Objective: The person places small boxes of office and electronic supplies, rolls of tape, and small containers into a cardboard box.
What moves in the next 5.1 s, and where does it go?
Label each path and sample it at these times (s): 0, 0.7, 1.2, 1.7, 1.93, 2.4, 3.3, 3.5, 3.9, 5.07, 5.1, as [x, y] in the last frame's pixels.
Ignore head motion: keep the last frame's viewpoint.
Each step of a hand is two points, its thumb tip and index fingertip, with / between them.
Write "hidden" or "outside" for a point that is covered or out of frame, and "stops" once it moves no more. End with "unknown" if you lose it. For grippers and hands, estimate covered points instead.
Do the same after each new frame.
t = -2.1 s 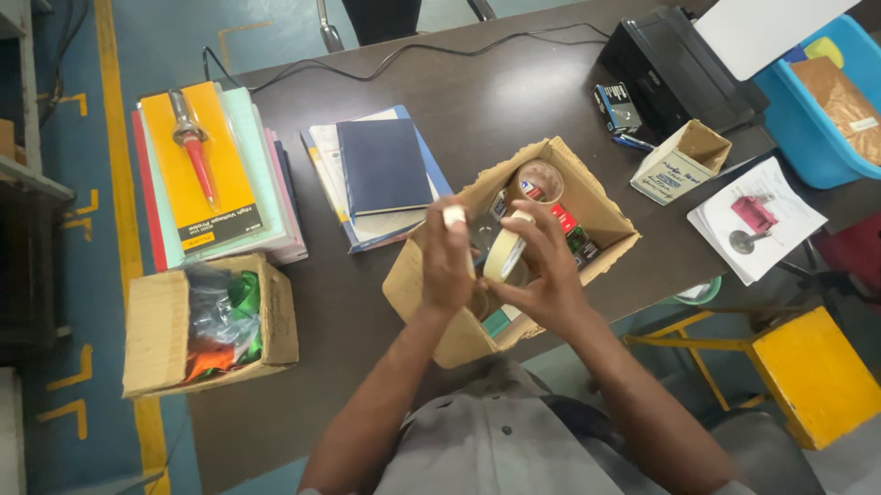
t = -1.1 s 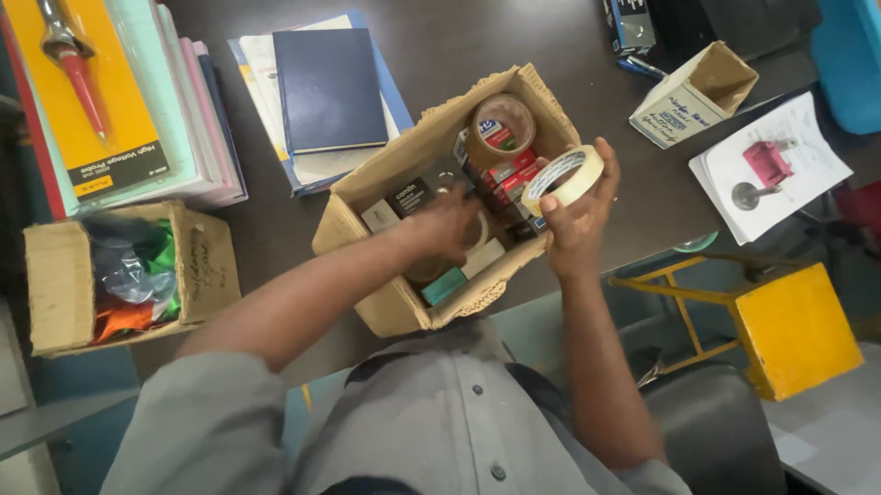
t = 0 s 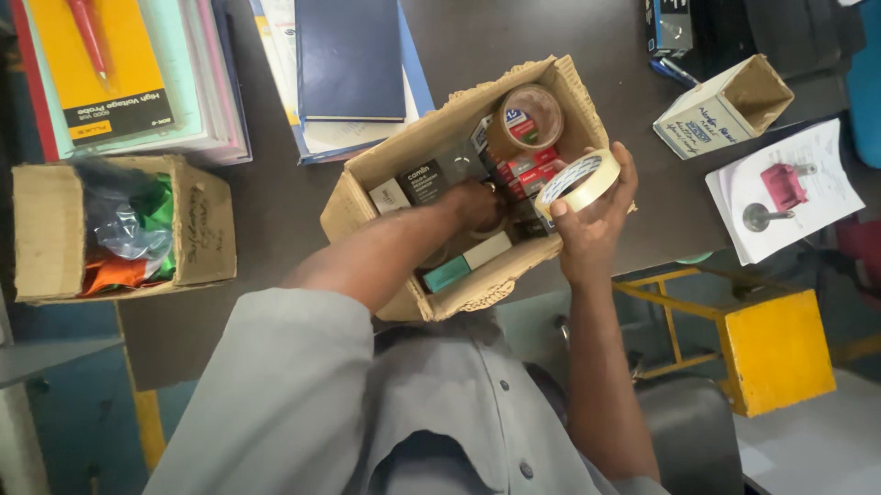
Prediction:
cream masking tape roll: [486, 220] [447, 221] hidden hidden hidden hidden hidden hidden hidden hidden hidden
cream masking tape roll: [578, 184] [482, 178] [465, 203] stops
brown packing tape roll: [529, 120] [529, 120] [529, 120] [529, 120] [529, 120] [529, 120] [515, 125] [512, 131] [457, 212] [416, 240] [416, 240]
left hand: [489, 219]/[498, 215] [452, 186]/[455, 170] [458, 193]/[453, 181] [468, 172]/[459, 157] [479, 159]/[462, 152] [478, 172]/[480, 165] [490, 156]/[498, 121] [484, 163]/[493, 134] [411, 215]/[423, 201] [397, 122]/[402, 109] [397, 122]/[402, 109]
right hand: [555, 205]/[620, 146] [451, 208]/[501, 138] [544, 159]/[558, 139] [557, 167]/[560, 154] [557, 167]/[560, 156] [556, 166]/[558, 154] [561, 167]/[561, 157] [553, 169]/[554, 160] [473, 207]/[471, 188] [436, 234]/[424, 205] [437, 233]/[427, 205]

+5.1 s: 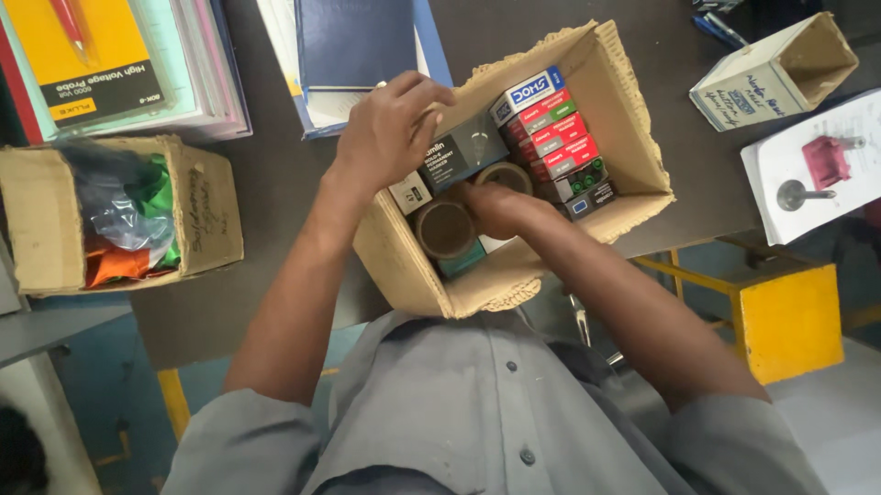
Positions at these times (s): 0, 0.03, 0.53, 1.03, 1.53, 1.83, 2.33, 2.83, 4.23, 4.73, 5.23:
open cardboard supply box: [507, 176] [508, 176] [493, 184] [488, 185] [470, 186] [474, 192] [499, 197] [523, 167] [515, 188] [506, 195] [562, 172]
left hand: [438, 114]/[446, 100] [439, 114]/[446, 100] [432, 115]/[441, 102] [423, 111]/[431, 100] [406, 110]/[411, 95] [404, 134]/[406, 122] [354, 120]/[353, 116] [359, 255]/[358, 240] [373, 218]/[342, 182] [401, 194]/[386, 152] [475, 217]/[457, 178]
right hand: [466, 225]/[452, 194] [467, 225]/[455, 193] [605, 162]/[604, 150] [603, 161]/[601, 152] [622, 159]/[624, 150] [631, 169]/[633, 161] [613, 173]/[612, 164] [611, 157]/[608, 151] [628, 162]/[627, 152] [560, 234]/[623, 207] [635, 180]/[673, 137]

